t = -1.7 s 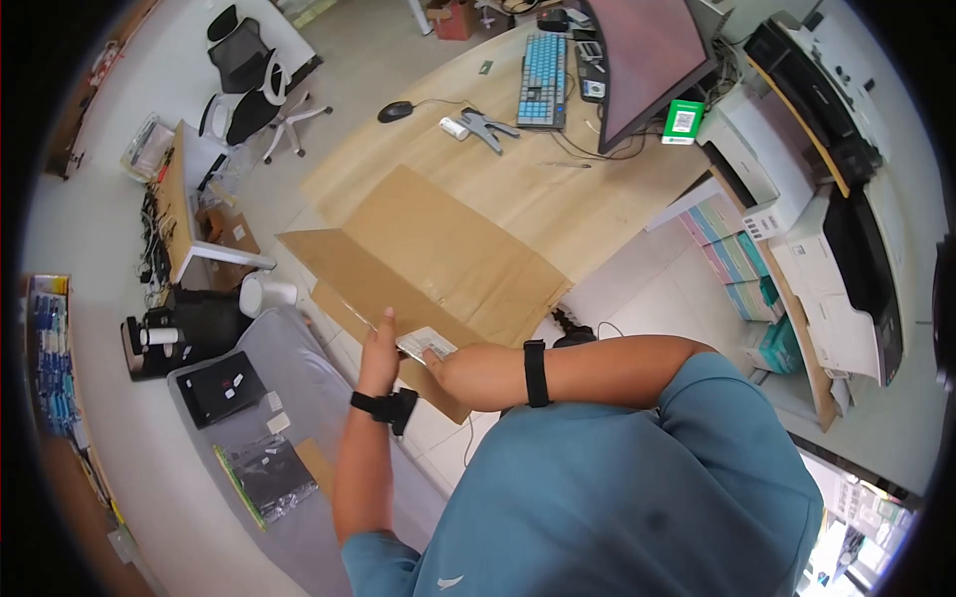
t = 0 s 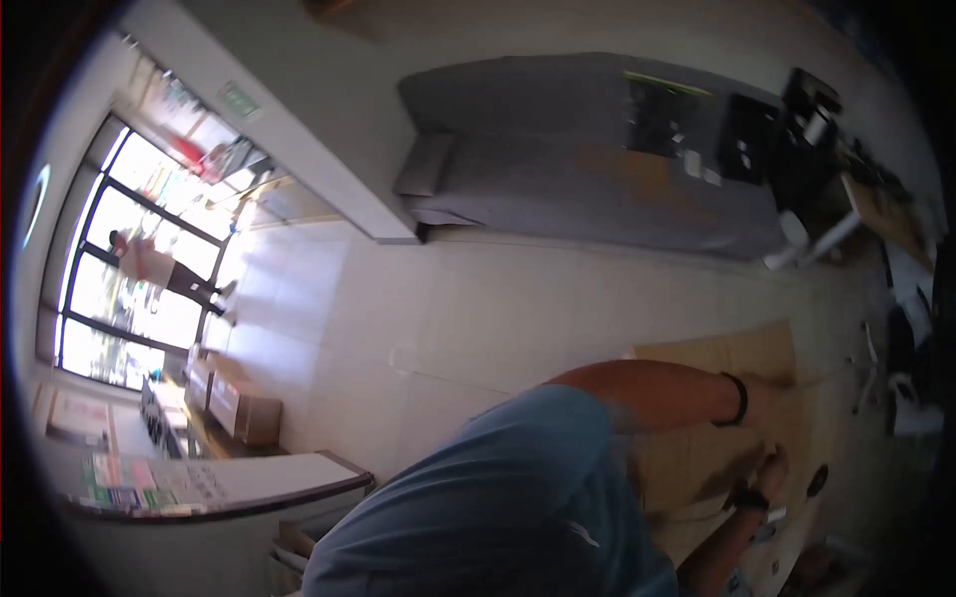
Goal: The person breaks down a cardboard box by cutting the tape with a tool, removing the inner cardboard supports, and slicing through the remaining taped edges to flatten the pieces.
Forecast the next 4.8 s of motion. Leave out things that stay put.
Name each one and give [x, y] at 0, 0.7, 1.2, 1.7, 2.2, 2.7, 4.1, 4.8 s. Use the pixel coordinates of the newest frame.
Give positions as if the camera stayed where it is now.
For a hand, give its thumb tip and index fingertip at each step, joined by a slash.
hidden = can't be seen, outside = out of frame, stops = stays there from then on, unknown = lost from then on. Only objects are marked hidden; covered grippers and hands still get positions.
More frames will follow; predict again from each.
cardboard panel with white label: [714, 421] [762, 406] [762, 407] [763, 411] [759, 406] stops
slim metal utility knife: hidden [804, 396] [802, 393] [795, 398] [775, 406] hidden [806, 412] [807, 401]
left hand: [760, 409]/[762, 403] [761, 402]/[756, 388] [762, 406]/[760, 391] [764, 410]/[760, 395] [763, 401]/[760, 386] [758, 403]/[762, 387] [761, 388]/[759, 370] [760, 390]/[760, 371]
right hand: [777, 452]/[772, 442] [797, 397]/[790, 399] [788, 395]/[786, 398] [785, 399]/[781, 399] [761, 407]/[759, 406] [709, 423]/[708, 424] [795, 413]/[791, 411] [794, 402]/[790, 401]

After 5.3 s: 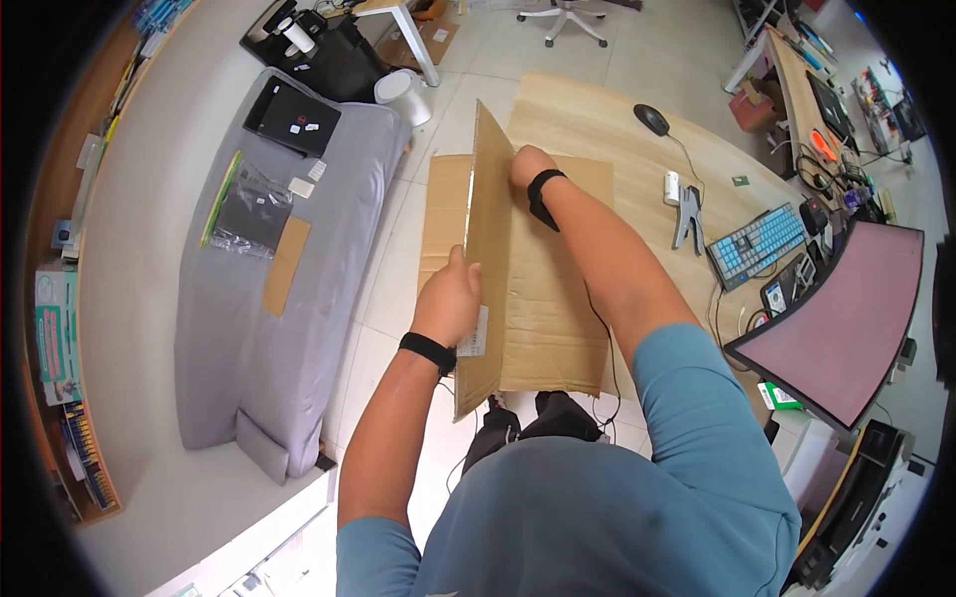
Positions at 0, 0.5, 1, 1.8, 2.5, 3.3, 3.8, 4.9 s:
cardboard panel with white label: [485, 257] [473, 262] [472, 276] [453, 308] [436, 299] [296, 396] [262, 277] [262, 238]
large flattened cardboard box: [520, 273] [520, 273] [520, 273] [520, 273] [520, 273] [489, 263] [500, 260] [510, 259]
slim metal utility knife: [519, 176] [515, 196] [511, 216] [508, 387] [517, 289] [515, 287] [535, 291] [512, 294]
left hand: [475, 266]/[460, 258] [467, 263]/[452, 253] [470, 262]/[456, 255] [468, 263]/[457, 252] [426, 292]/[414, 267] [300, 417]/[296, 413] [279, 303]/[288, 301] [399, 242]/[422, 208]
right hand: [518, 169]/[520, 170] [519, 191]/[520, 193] [515, 232]/[518, 231] [519, 407]/[522, 408] [515, 293]/[520, 306] [522, 293]/[520, 312] [538, 301]/[534, 316] [483, 304]/[509, 313]

